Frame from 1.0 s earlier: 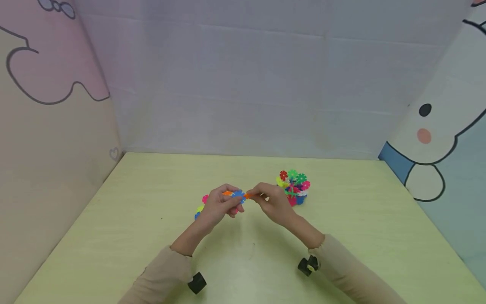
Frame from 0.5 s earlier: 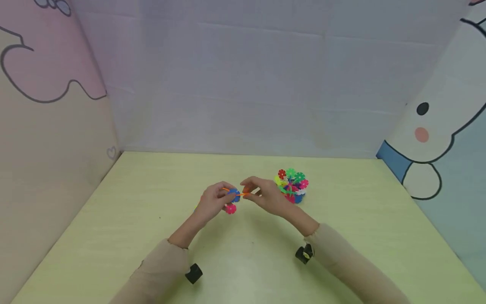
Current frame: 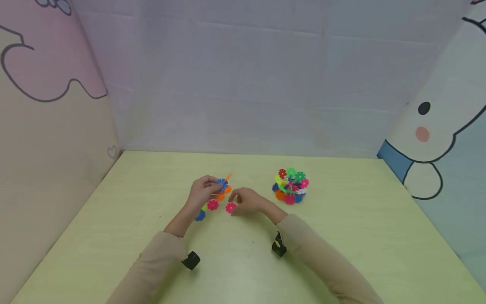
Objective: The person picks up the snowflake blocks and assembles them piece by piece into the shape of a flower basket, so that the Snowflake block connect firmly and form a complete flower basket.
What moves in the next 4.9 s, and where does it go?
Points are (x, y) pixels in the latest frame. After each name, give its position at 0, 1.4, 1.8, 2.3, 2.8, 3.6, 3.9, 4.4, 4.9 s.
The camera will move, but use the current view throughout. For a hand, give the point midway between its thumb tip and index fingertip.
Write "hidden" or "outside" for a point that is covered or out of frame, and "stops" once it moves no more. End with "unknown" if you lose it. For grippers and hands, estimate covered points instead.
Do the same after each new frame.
blue snowflake block: (222, 184) (236, 193) (239, 199) (213, 182) (199, 181) (221, 190) (233, 193) (237, 199) (236, 201)
orange snowflake block: (228, 177) (241, 185) (245, 193) (216, 174) (202, 173) (226, 181) (237, 185) (241, 192) (242, 194)
pink snowflake block: (231, 208) (247, 179) (251, 187) (220, 166) (205, 165) (230, 172) (241, 176) (247, 184) (247, 186)
orange snowflake block: (220, 198) (220, 198) (220, 198) (220, 198) (219, 195) (243, 180) (255, 178) (258, 183) (256, 186)
left hand: (219, 184) (234, 192) (238, 196) (211, 181) (195, 179) (219, 188) (230, 193) (234, 198) (233, 200)
right hand: (229, 208) (243, 177) (247, 183) (229, 181) (215, 197) (241, 179) (254, 179) (257, 183) (255, 186)

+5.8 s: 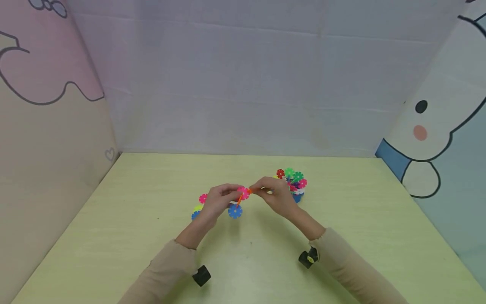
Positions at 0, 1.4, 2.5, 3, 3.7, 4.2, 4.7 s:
blue snowflake block: (235, 211) (198, 205) (225, 213) (228, 215) (211, 205) (188, 199) (190, 203)
orange snowflake block: (239, 202) (200, 195) (229, 203) (232, 204) (214, 195) (189, 189) (193, 193)
pink snowflake block: (243, 193) (203, 187) (233, 194) (236, 196) (216, 186) (192, 180) (195, 184)
orange snowflake block: (251, 190) (210, 182) (241, 190) (245, 192) (223, 181) (199, 174) (202, 178)
orange snowflake block: (225, 192) (225, 192) (254, 187) (253, 188) (230, 175) (205, 169) (207, 172)
left hand: (241, 191) (200, 185) (231, 192) (235, 193) (214, 184) (191, 177) (192, 182)
right hand: (250, 192) (228, 190) (252, 185) (251, 186) (235, 182) (208, 206) (213, 209)

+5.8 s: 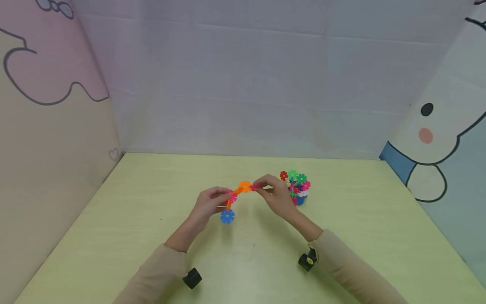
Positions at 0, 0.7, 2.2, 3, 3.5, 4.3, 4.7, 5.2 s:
blue snowflake block: (227, 216) (233, 229) (180, 214) (216, 227) (227, 229) (227, 231) (222, 230) (207, 225)
orange snowflake block: (229, 206) (232, 219) (178, 205) (216, 217) (227, 219) (227, 221) (222, 220) (206, 215)
pink snowflake block: (232, 197) (230, 210) (177, 197) (216, 207) (227, 209) (228, 211) (222, 210) (206, 205)
orange snowflake block: (237, 192) (236, 202) (181, 188) (221, 198) (233, 200) (234, 203) (228, 201) (211, 196)
orange snowflake block: (245, 187) (242, 196) (187, 181) (228, 192) (240, 194) (241, 197) (235, 195) (217, 190)
pink snowflake block: (255, 187) (251, 195) (196, 179) (238, 190) (250, 194) (250, 196) (244, 194) (226, 188)
pink snowflake block: (206, 199) (206, 199) (210, 201) (254, 194) (261, 192) (259, 196) (253, 193) (236, 187)
left hand: (230, 193) (239, 193) (182, 179) (225, 188) (238, 190) (239, 193) (233, 192) (215, 187)
right hand: (252, 188) (248, 196) (207, 203) (250, 194) (257, 191) (255, 195) (250, 192) (245, 191)

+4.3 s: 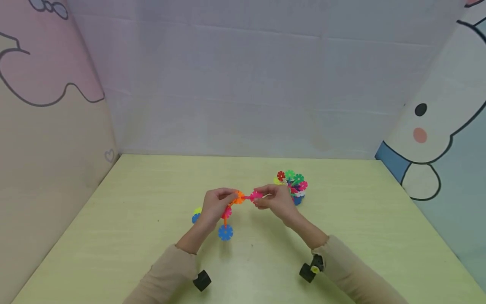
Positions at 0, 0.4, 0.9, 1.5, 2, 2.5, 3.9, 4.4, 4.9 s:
blue snowflake block: (226, 232) (220, 231) (205, 226) (174, 214) (179, 217) (197, 222) (222, 232) (237, 241) (233, 248)
orange snowflake block: (226, 222) (220, 221) (204, 217) (173, 205) (178, 208) (195, 212) (218, 223) (230, 234) (227, 240)
pink snowflake block: (226, 212) (220, 211) (204, 207) (171, 196) (176, 198) (194, 202) (215, 213) (223, 226) (220, 229)
orange snowflake block: (232, 203) (226, 202) (209, 197) (175, 186) (181, 190) (200, 193) (220, 203) (224, 216) (222, 218)
orange snowflake block: (239, 198) (233, 196) (215, 191) (182, 179) (188, 182) (206, 186) (224, 196) (225, 205) (225, 208)
pink snowflake block: (248, 197) (242, 195) (224, 189) (191, 176) (197, 180) (215, 184) (231, 191) hidden hidden
pink snowflake block: (257, 197) (251, 194) (234, 187) (200, 174) (206, 177) (225, 183) (240, 187) (238, 191) (239, 196)
blue snowflake block: (196, 219) (196, 219) (196, 219) (196, 219) (200, 220) (234, 205) (251, 191) (249, 194) (247, 198)
left hand: (237, 194) (231, 192) (213, 188) (177, 175) (184, 179) (203, 184) (222, 190) (233, 187) (235, 192)
right hand: (253, 195) (248, 193) (243, 192) (194, 214) (200, 220) (233, 203) (250, 190) (249, 192) (248, 198)

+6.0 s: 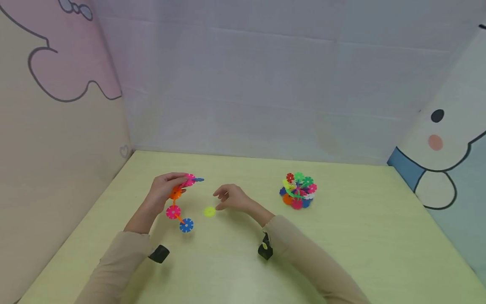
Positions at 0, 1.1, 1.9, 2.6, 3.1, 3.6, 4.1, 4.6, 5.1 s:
blue snowflake block: (186, 225) (214, 241) (232, 240) (230, 242) (234, 222) (230, 216) (231, 202) (223, 198) (216, 196)
orange snowflake block: (180, 219) (208, 233) (226, 232) (226, 233) (231, 213) (231, 207) (233, 194) hidden hidden
pink snowflake block: (173, 212) (202, 224) (221, 223) (221, 224) (229, 204) (232, 199) (235, 185) (226, 181) (219, 180)
orange snowflake block: (174, 202) (203, 214) (222, 213) (224, 214) (232, 195) (238, 193) (242, 180) (233, 177) (226, 175)
orange snowflake block: (176, 193) (206, 204) (225, 204) (229, 205) (237, 187) (247, 188) (251, 176) (242, 172) (233, 171)
pink snowflake block: hidden hidden hidden hidden (246, 185) (256, 190) (259, 180) (250, 175) (242, 174)
pink snowflake block: (189, 180) (221, 192) (240, 191) (244, 195) (255, 182) (264, 192) (267, 183) (258, 178) (250, 176)
blue snowflake block: (199, 180) (231, 193) (249, 193) (253, 198) (264, 187) (269, 201) (271, 192) (261, 186) (254, 184)
yellow snowflake block: (210, 211) (249, 216) (261, 196) (262, 199) (271, 191) (272, 209) (274, 199) (264, 193) (258, 191)
left hand: (185, 176) (217, 188) (236, 188) (241, 191) (233, 189) (238, 187) (237, 186) (228, 182) (221, 180)
right hand: (214, 203) (246, 215) (260, 195) (260, 197) (269, 190) (261, 193) (274, 186) (308, 180) (302, 184)

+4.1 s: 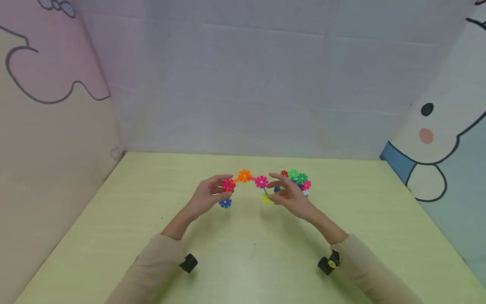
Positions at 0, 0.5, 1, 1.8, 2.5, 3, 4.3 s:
blue snowflake block: (226, 202) (217, 198) (210, 197) (218, 195) (231, 195) (233, 198) (238, 199)
orange snowflake block: (227, 194) hidden hidden (219, 187) (234, 187) (235, 191) (239, 194)
pink snowflake block: (229, 185) (220, 181) (212, 180) (220, 178) (236, 179) (238, 183) (242, 188)
orange snowflake block: (236, 180) (227, 177) (219, 175) (227, 173) (243, 176) (246, 181) (251, 186)
orange snowflake block: (245, 176) (235, 172) (227, 171) (235, 167) (251, 171) (253, 178) (259, 185)
pink snowflake block: (253, 179) (244, 174) (236, 173) (244, 169) (260, 175) (263, 182) (268, 189)
pink snowflake block: (261, 182) (252, 177) (244, 175) (253, 171) (268, 178) (271, 185) (275, 193)
blue snowflake block: (265, 191) (255, 185) (248, 183) (257, 180) (272, 188) (275, 193) (277, 202)
yellow snowflake block: (268, 198) (258, 192) (252, 190) (261, 187) (275, 194) (279, 200) (278, 208)
multicolored snowflake block basket: (294, 184) (294, 184) (289, 189) (253, 213) stops
left hand: (231, 186) (222, 182) (214, 180) (222, 178) (229, 193) (231, 196) (235, 200)
right hand: (268, 185) (302, 177) (297, 181) (260, 198) (272, 198) (276, 206) (276, 210)

